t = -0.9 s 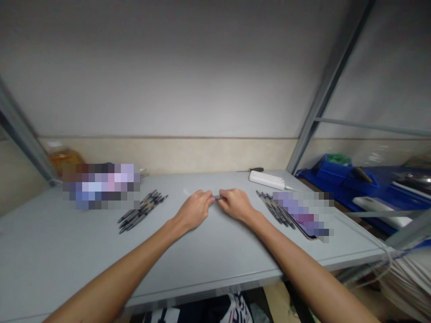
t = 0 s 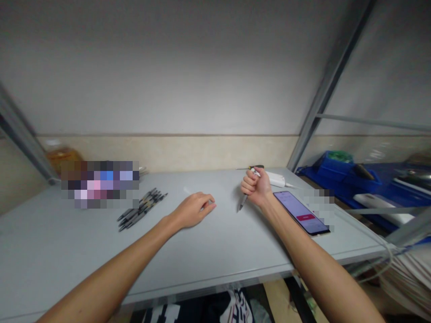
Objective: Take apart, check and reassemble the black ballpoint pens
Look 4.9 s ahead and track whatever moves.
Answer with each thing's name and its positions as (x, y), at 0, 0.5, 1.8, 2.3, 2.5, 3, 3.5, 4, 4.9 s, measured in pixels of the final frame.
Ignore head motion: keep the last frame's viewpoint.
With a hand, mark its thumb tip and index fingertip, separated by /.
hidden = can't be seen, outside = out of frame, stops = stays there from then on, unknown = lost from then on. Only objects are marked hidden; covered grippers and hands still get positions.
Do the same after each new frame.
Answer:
black ballpoint pen: (247, 193) (248, 192) (241, 190) (246, 192) (250, 194) (257, 200) (262, 200) hidden hidden
left hand: (215, 205)/(215, 206) (215, 206)/(214, 207) (215, 207)/(214, 210) (215, 208)/(213, 211) (215, 208)/(213, 212) (215, 209)/(213, 211) (215, 208)/(213, 211) (215, 209)/(214, 211) (182, 195)/(188, 191)
right hand: (254, 165)/(257, 180) (253, 166)/(257, 180) (240, 171)/(237, 172) (234, 180)/(235, 181) (239, 186)/(241, 184) (249, 192)/(251, 191) (253, 192)/(256, 190) (256, 192)/(256, 189) (248, 186)/(249, 186)

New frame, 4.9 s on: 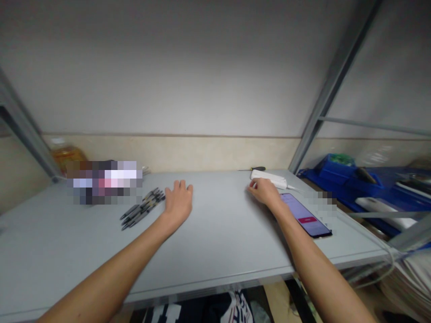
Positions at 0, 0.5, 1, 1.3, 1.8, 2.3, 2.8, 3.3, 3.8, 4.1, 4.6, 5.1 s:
black ballpoint pen: (152, 208) (151, 209) (152, 212) (156, 211) (182, 205) (202, 201) (212, 200) (219, 187) (219, 182) (218, 186) (222, 192) (216, 206)
left hand: (185, 196)/(190, 191) (181, 195)/(186, 194) (182, 195)/(187, 194) (182, 196)/(187, 194) (199, 202)/(212, 198) (215, 201)/(225, 199) (216, 203)/(224, 200) (202, 194)/(209, 193) (203, 185)/(202, 183) (205, 185)/(202, 183) (214, 200)/(223, 191) (211, 201)/(210, 205)
right hand: (250, 188)/(251, 188) (244, 189)/(244, 190) (241, 191)/(241, 192) (238, 194)/(238, 194) (234, 197)/(234, 196) (218, 201)/(222, 206) (220, 197)/(225, 204) (231, 182)/(236, 193) (234, 176)/(240, 188) (231, 182)/(233, 175) (220, 196)/(225, 204) (213, 212)/(223, 217)

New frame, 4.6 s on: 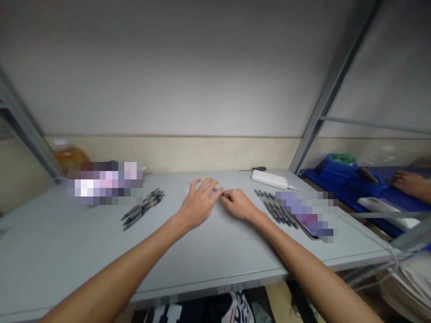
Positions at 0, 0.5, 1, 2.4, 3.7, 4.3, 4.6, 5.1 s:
black ballpoint pen: (222, 193) (216, 206) (216, 197) (217, 187) (220, 179) (220, 179) (220, 179) (219, 183)
left hand: (213, 200)/(222, 192) (211, 202)/(210, 205) (214, 199)/(212, 198) (204, 184)/(199, 187) (197, 178)/(194, 182) (196, 178)/(192, 182) (196, 178)/(192, 182) (201, 182)/(196, 185)
right hand: (219, 197)/(225, 205) (213, 213)/(223, 217) (220, 197)/(218, 201) (225, 188)/(227, 190) (236, 179)/(236, 175) (237, 178)/(237, 176) (237, 178)/(238, 176) (230, 184)/(230, 181)

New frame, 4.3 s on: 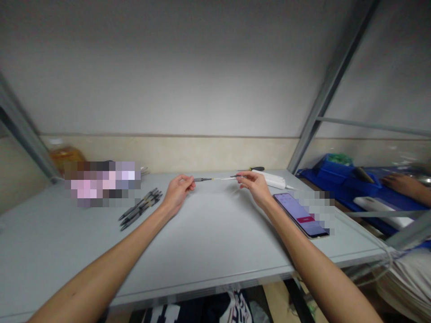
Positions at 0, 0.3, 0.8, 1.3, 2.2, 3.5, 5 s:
black ballpoint pen: (220, 179) (219, 179) (219, 183) (219, 184) (220, 185) (219, 187) (251, 191)
left hand: (196, 177)/(192, 182) (196, 177)/(192, 182) (200, 181)/(196, 185) (203, 184)/(198, 187) (203, 184)/(198, 186) (204, 185)/(197, 188) (218, 206)/(214, 209)
right hand: (237, 178)/(237, 176) (237, 178)/(237, 175) (230, 184)/(230, 181) (227, 185)/(229, 187) (229, 183)/(227, 183) (226, 186)/(225, 189) (258, 166)/(258, 180)

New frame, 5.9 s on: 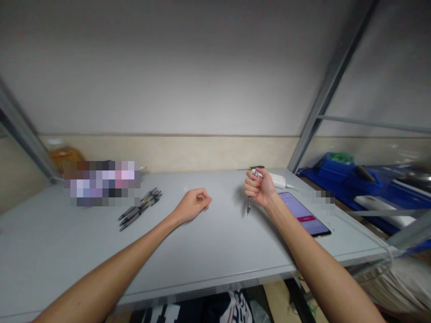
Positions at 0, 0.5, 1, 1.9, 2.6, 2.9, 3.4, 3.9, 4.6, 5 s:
black ballpoint pen: (252, 194) (251, 193) (251, 193) (246, 191) (253, 197) (257, 198) (263, 201) (261, 200) hidden hidden
left hand: (212, 199)/(208, 203) (206, 194)/(202, 199) (206, 195)/(203, 200) (208, 196)/(205, 201) (209, 202)/(207, 200) (208, 201)/(208, 200) (206, 200)/(207, 200) (206, 199)/(207, 200) (197, 196)/(200, 196) (170, 192)/(173, 187)
right hand: (254, 168)/(258, 180) (250, 168)/(255, 182) (250, 169)/(255, 182) (235, 187)/(236, 183) (247, 191)/(244, 188) (252, 191)/(249, 188) (256, 192)/(253, 187) (255, 191)/(253, 186) (256, 191)/(254, 189) (251, 188)/(252, 187)

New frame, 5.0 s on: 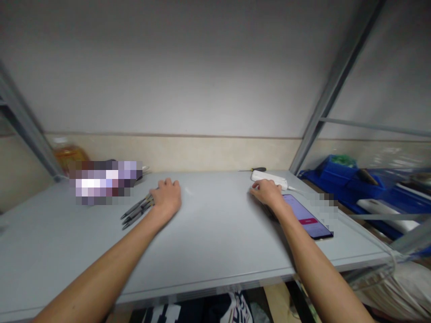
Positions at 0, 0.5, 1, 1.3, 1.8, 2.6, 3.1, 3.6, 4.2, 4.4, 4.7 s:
black ballpoint pen: (138, 217) (138, 217) (146, 214) (170, 210) (212, 202) (219, 198) (219, 203) (219, 198) (213, 193) stops
left hand: (171, 192)/(175, 187) (169, 193)/(174, 189) (171, 192)/(176, 190) (188, 197)/(198, 194) (214, 203)/(218, 201) (219, 201)/(216, 201) (219, 205)/(213, 213) (218, 199)/(216, 203) (207, 188)/(206, 200) (205, 187)/(207, 191) (207, 185)/(206, 191)
right hand: (252, 189)/(253, 189) (250, 190)/(251, 190) (248, 190)/(249, 190) (241, 191)/(241, 190) (217, 204)/(218, 206) (220, 200)/(223, 203) (222, 202)/(223, 203) (223, 196)/(225, 198) (217, 196)/(222, 195) (219, 193)/(220, 195) (220, 194)/(219, 195)

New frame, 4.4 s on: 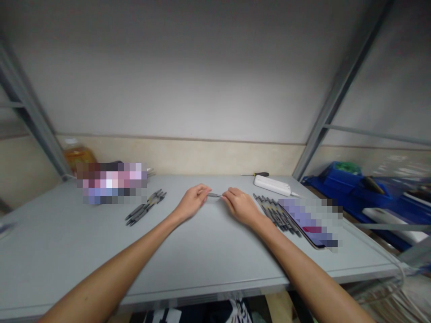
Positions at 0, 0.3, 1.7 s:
left hand: (210, 191)/(211, 195) (211, 189)/(210, 195) (207, 186)/(206, 187)
right hand: (223, 197)/(224, 199) (224, 198)/(223, 199) (228, 190)/(227, 193)

